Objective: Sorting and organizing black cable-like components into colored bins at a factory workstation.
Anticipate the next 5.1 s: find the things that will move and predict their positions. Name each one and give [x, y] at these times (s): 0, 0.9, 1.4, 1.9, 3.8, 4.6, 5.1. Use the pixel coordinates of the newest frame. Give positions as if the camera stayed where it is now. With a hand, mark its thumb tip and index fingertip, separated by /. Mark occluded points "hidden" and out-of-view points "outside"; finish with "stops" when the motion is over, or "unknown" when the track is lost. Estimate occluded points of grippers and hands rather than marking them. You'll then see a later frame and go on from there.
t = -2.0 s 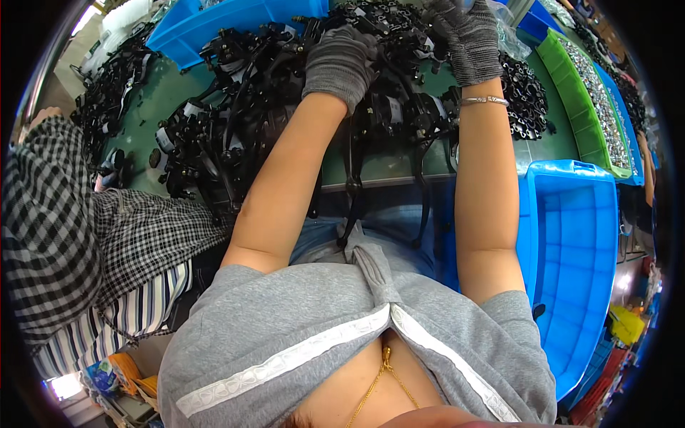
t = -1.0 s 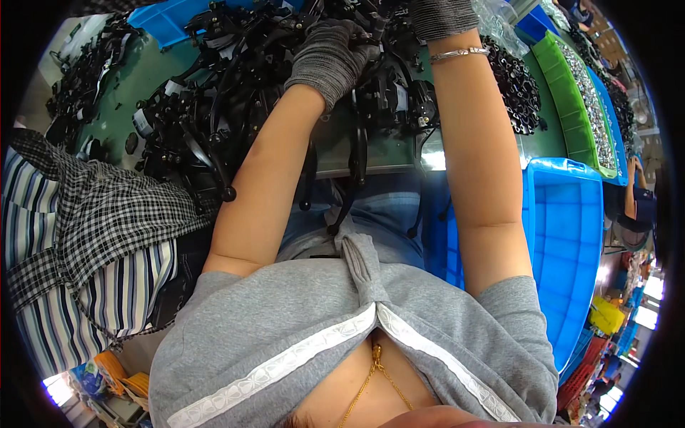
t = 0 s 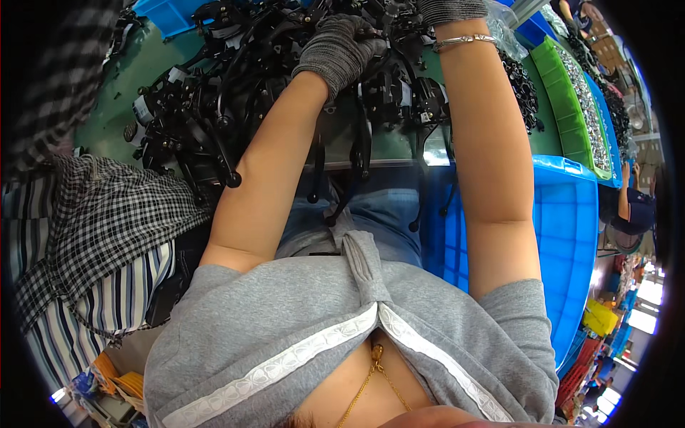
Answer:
left hand: [383, 47]/[368, 32] [390, 51]/[372, 33] [373, 11]/outside [426, 5]/outside [403, 24]/[390, 1] [401, 22]/outside [410, 16]/[399, 2]

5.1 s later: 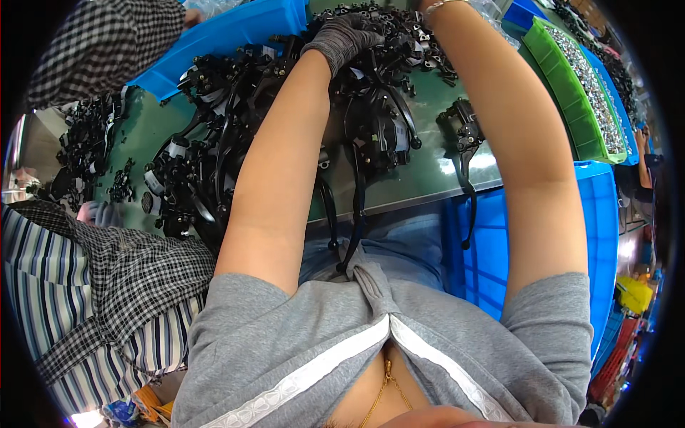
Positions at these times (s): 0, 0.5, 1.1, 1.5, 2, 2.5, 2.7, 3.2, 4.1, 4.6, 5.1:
bunch of black brake lever assemblies: [367, 146] [367, 146] [367, 146] [367, 146] [367, 146] [367, 146] [367, 146] [367, 146] [367, 146] [351, 144] [358, 131]
black brake lever assembly: hidden hidden hidden hidden hidden hidden hidden hidden [427, 212] [465, 187] [437, 113]
black brake lever assembly: [372, 66] [383, 87] stops
left hand: [386, 39]/[374, 24] [360, 12]/outside [435, 98]/[430, 67] [444, 123]/[443, 92] [416, 131]/[414, 101] [378, 186]/[385, 161] [335, 201]/[334, 173] [328, 219]/[327, 194] [328, 234]/[329, 237] [342, 204]/[366, 206] [350, 152]/[384, 162]
right hand: outside [472, 75]/[477, 47] [450, 289]/[454, 275] [432, 262]/[429, 259] [407, 239]/[417, 240] [412, 145]/[416, 136] [416, 143]/[418, 134] [428, 149]/[431, 139] [436, 265]/[437, 250] [465, 292]/[482, 265] [429, 179]/[453, 163]

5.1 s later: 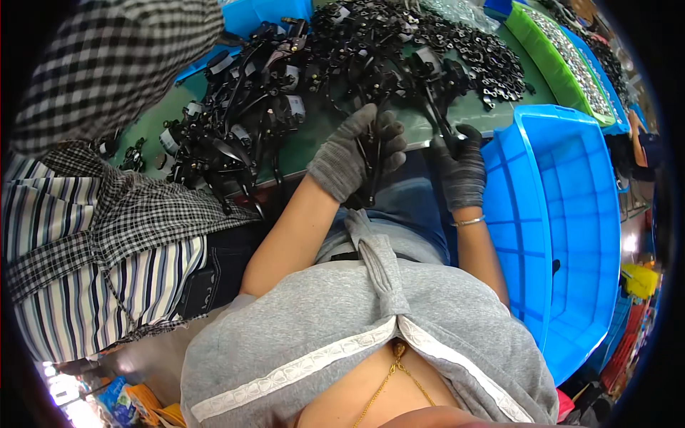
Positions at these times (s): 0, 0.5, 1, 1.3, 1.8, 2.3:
bunch of black brake lever assemblies: [366, 91] [362, 92] [260, 52] [244, 50] [248, 70] [248, 70]
black brake lever assembly: [433, 86] [446, 63] hidden hidden hidden hidden
black brake lever assembly: [413, 83] [437, 69] hidden hidden hidden hidden
black brake lever assembly: [380, 51] [380, 51] [380, 51] [380, 51] [373, 54] [374, 28]
left hand: [360, 107]/[392, 115] [373, 113]/[361, 132] [264, 72]/[265, 98] [235, 68]/[242, 77] [278, 102]/[239, 86] [311, 190]/[312, 161]
right hand: [433, 140]/[453, 125] [445, 138]/[452, 119] [334, 68]/[334, 46] [251, 64]/[258, 57] [362, 59]/[386, 37] [390, 48]/[392, 25]

